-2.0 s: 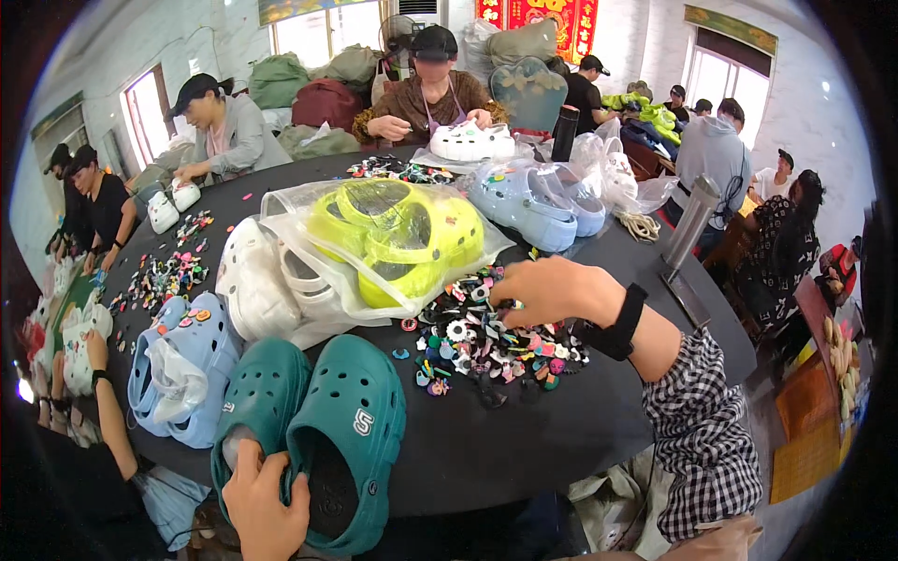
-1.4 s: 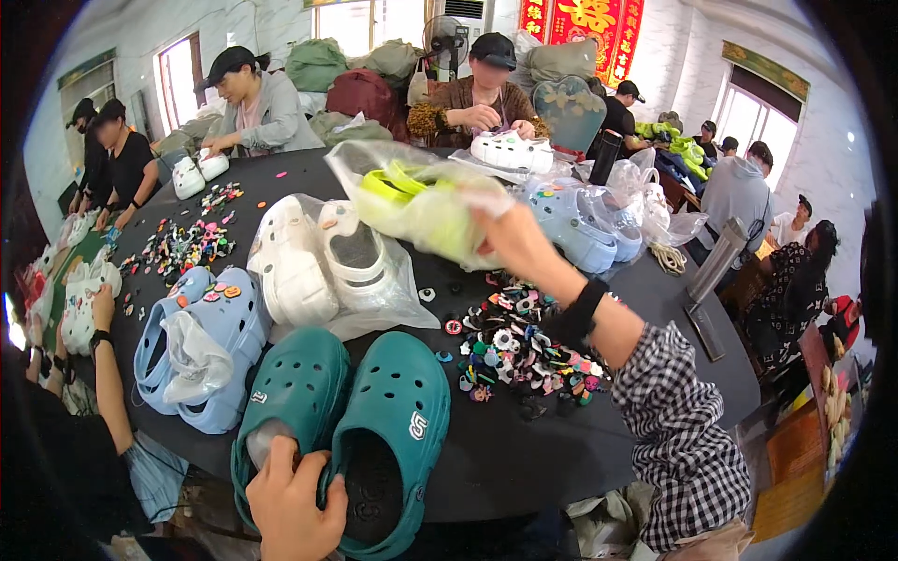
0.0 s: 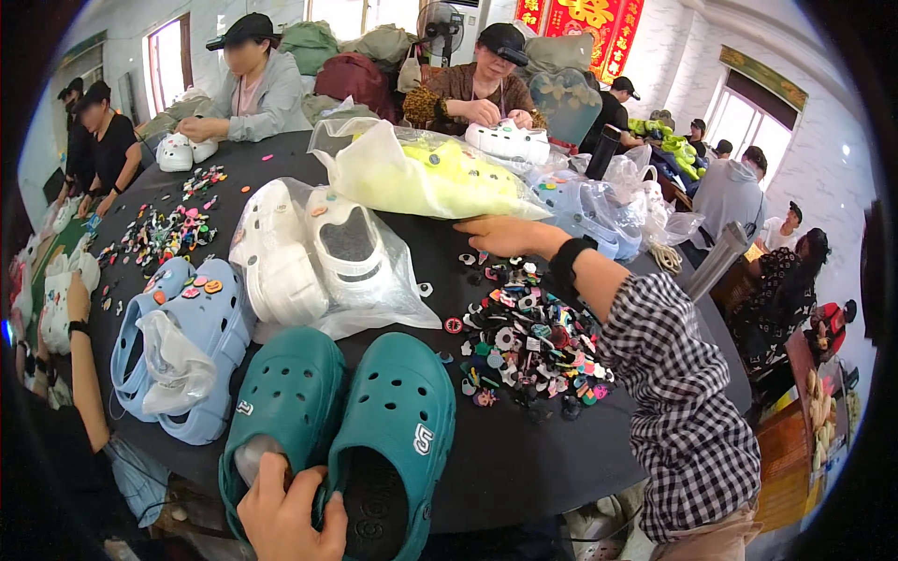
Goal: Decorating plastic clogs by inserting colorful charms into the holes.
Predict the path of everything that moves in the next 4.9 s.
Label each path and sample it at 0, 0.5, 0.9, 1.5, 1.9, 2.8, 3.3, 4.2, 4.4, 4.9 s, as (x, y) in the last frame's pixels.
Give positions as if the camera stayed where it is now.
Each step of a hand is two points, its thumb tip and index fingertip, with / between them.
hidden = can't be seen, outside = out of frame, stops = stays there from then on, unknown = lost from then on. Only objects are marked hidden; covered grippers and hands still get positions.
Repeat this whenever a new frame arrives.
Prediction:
lime green clogs in plastic bag: (428, 174) (432, 198) stops
left hand: (334, 499)/(316, 475) (335, 499)/(315, 475) (336, 498)/(317, 474) (339, 498)/(320, 473) (336, 501)/(317, 474) (338, 501)/(318, 478) (336, 502)/(316, 477) (333, 490)/(309, 469) (323, 502)/(295, 481) (328, 498)/(306, 477)
right hand: (468, 243)/(456, 228) (461, 278)/(456, 261) (484, 293)/(489, 293) (444, 310)/(440, 299) (486, 279)/(475, 275) (495, 264)/(486, 252) (496, 286)/(495, 286) (455, 294)/(451, 291) (444, 340)/(441, 326) (506, 333)/(502, 324)

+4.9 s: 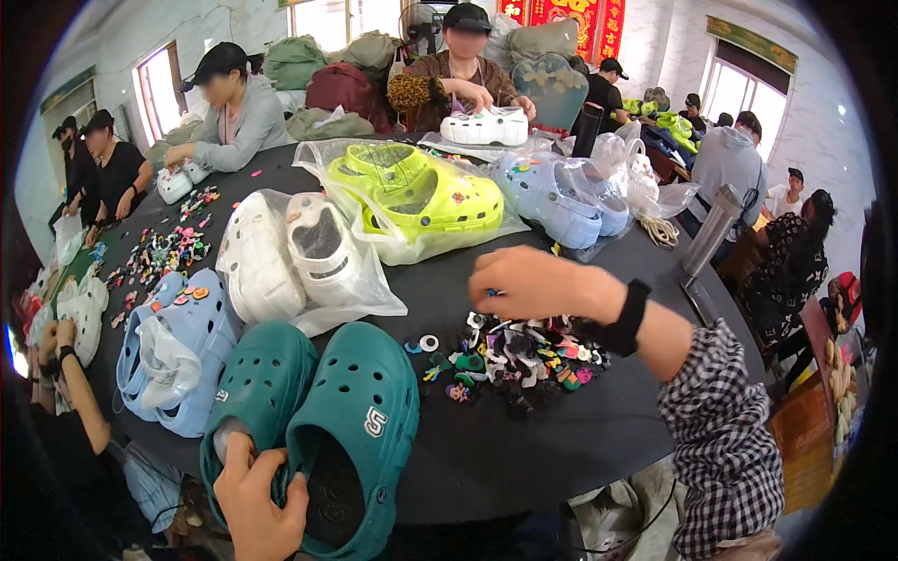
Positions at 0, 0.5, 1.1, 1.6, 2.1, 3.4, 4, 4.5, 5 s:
teal clog with number 1: (258, 390) (261, 386) (247, 378) (293, 337) (345, 294) stops
teal clog with number 5: (354, 432) (350, 429) (332, 425) (374, 391) (454, 383) stops
red flaming baseball charm: (492, 264) (492, 264) (492, 264) (492, 264) (492, 264) (479, 273) (512, 280) (496, 307) (543, 298)
left hand: (301, 480)/(281, 458) (296, 475)/(274, 454) (289, 473)/(264, 453) (333, 435)/(320, 402) (561, 254)/(542, 243) (488, 263)/(479, 271) (519, 268)/(517, 279) (503, 297)/(490, 303) (547, 286)/(543, 299)
right hand: (487, 318)/(486, 310) (430, 393)/(421, 370) (458, 395)/(455, 377) (563, 332)/(556, 317) (589, 317)/(577, 298) (617, 276)/(606, 285) (617, 288)/(604, 293) (583, 320)/(586, 313) (593, 317)/(592, 312)

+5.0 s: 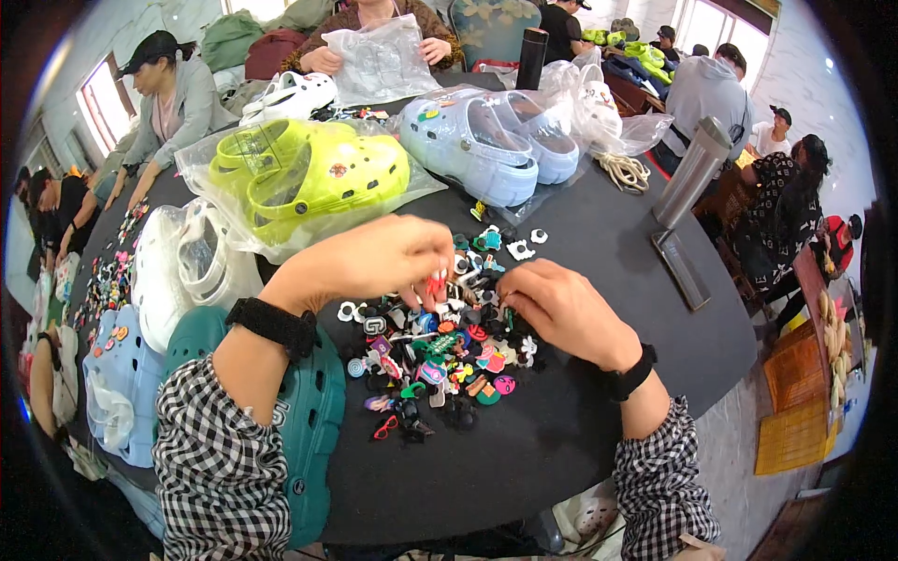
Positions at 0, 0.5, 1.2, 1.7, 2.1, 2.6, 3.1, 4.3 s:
red heart stethoscope charm: hidden hidden hidden hidden (517, 287) hidden hidden (472, 308)
red flaming baseball charm: (436, 288) (401, 256) (417, 274) (427, 307) (435, 293) (444, 275) (454, 257) hidden
left hand: (439, 272)/(438, 287) (394, 250)/(419, 253) (414, 294)/(416, 273) (428, 297)/(432, 293) (425, 335)/(446, 335) (426, 308)/(430, 308) (450, 272)/(464, 263) (255, 422)/(239, 381)
right hand: (513, 301)/(511, 294) (505, 317)/(509, 312) (519, 289)/(506, 282) (533, 287)/(531, 280) (498, 343)/(487, 315) (502, 355)/(493, 328) (507, 341)/(492, 324) (475, 314)/(457, 306)

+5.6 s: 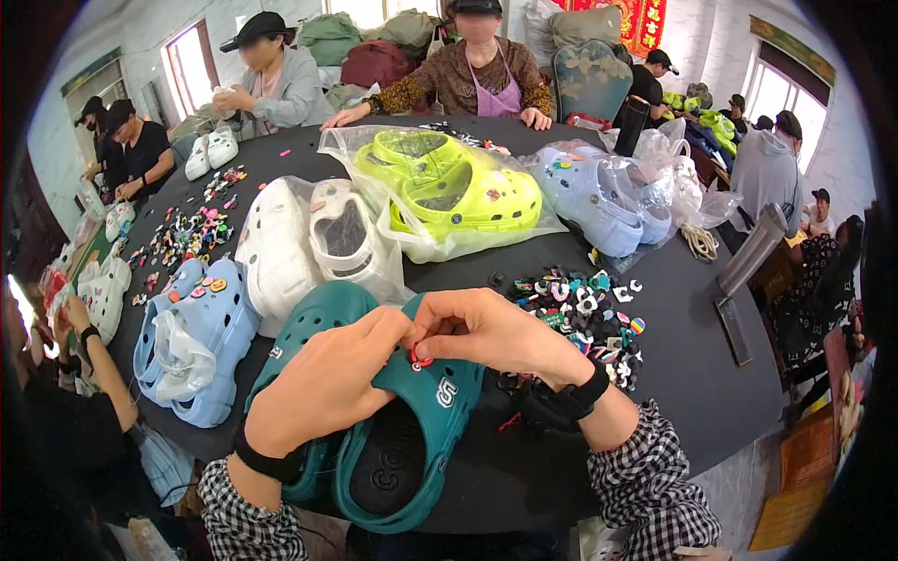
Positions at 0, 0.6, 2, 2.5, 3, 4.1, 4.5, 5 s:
teal clog with number 1: (312, 330) (312, 330) (312, 330) (312, 330) (317, 376) (347, 383) (346, 385) (340, 389)
red flaming baseball charm: hidden hidden (373, 314) (399, 325) (402, 334) (314, 335) (317, 338) (310, 340)
left hand: (385, 383)/(402, 342) (373, 389)/(410, 353) (367, 340)/(392, 303) (377, 324)/(385, 247) (284, 386)/(295, 350) (306, 380)/(310, 353) (306, 377)/(312, 351) (298, 379)/(307, 354)
right hand: (420, 350)/(418, 349) (422, 337)/(419, 328) (425, 329)/(413, 327) (403, 319)/(398, 309) (409, 326)/(392, 321) (319, 321)/(317, 324) (322, 325)/(324, 321) (316, 328)/(319, 321)

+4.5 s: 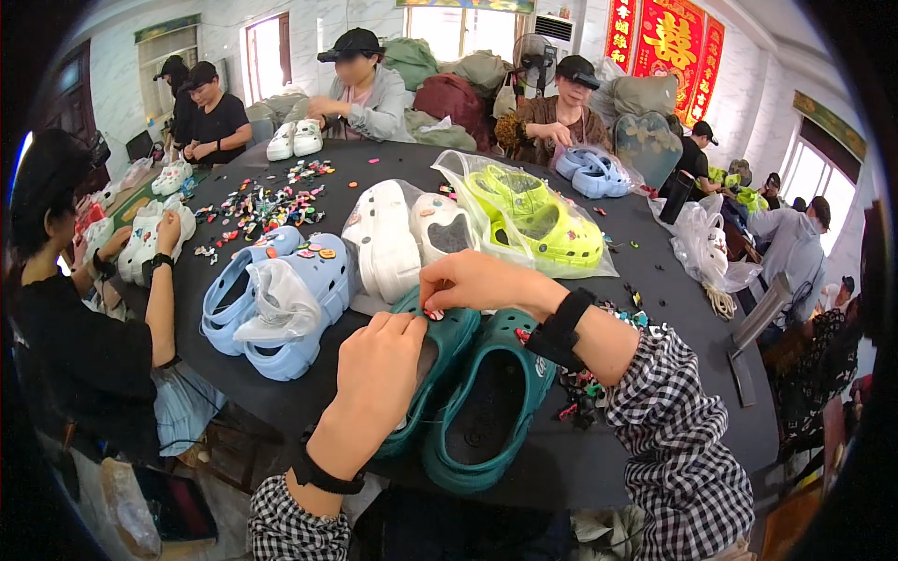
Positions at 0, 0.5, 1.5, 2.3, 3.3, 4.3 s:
teal clog with number 1: (432, 365) (432, 364) (423, 374) (415, 374) (416, 378) (437, 345)
left hand: (413, 345)/(423, 324) (409, 344)/(421, 324) (399, 346)/(418, 317) (396, 343)/(424, 316) (397, 351)/(424, 324) (393, 385)/(397, 354)
right hand: (430, 307)/(429, 305) (426, 308)/(427, 303) (444, 321)/(439, 317) (456, 318)/(444, 315) (450, 326)/(447, 327) (650, 332)/(639, 325)

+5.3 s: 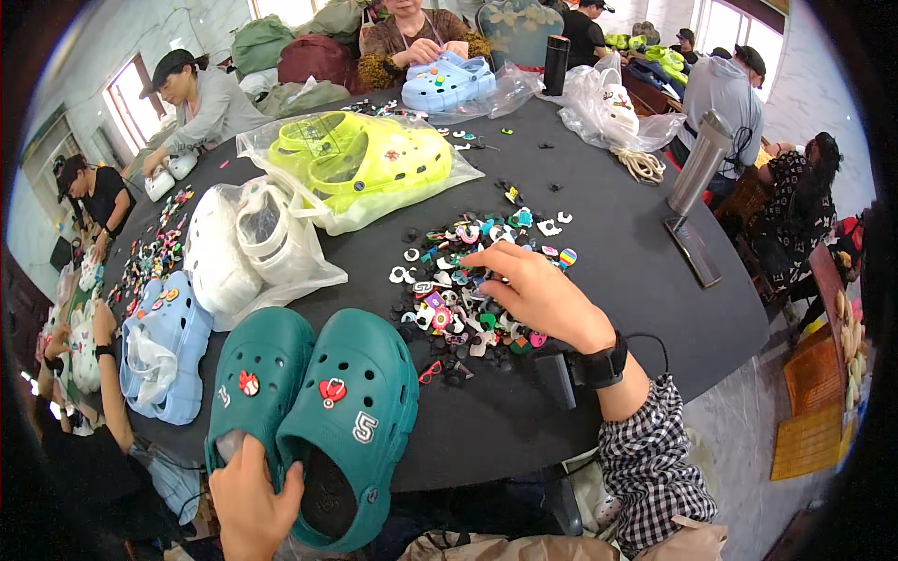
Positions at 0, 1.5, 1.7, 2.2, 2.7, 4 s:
teal clog with number 1: (257, 381) (247, 421) stops
red heart stethoscope charm: (333, 391) (313, 426) (314, 427) (334, 430) (321, 427) (318, 426)
red flaming baseball charm: (248, 383) (235, 436) (234, 437) (245, 438) (240, 435) (237, 435)
round pink charm: hidden (532, 289) (539, 287) (664, 346) (585, 312) (507, 263)
left hand: (294, 473)/(266, 459) (317, 498)/(279, 502) (318, 498)/(280, 499) (331, 502)/(285, 497) (323, 497)/(283, 499) (320, 498)/(282, 501)
right hand: (484, 290)/(472, 268) (543, 282)/(540, 275) (546, 278)/(546, 278) (665, 355)/(674, 343) (591, 319)/(587, 298) (513, 270)/(495, 258)

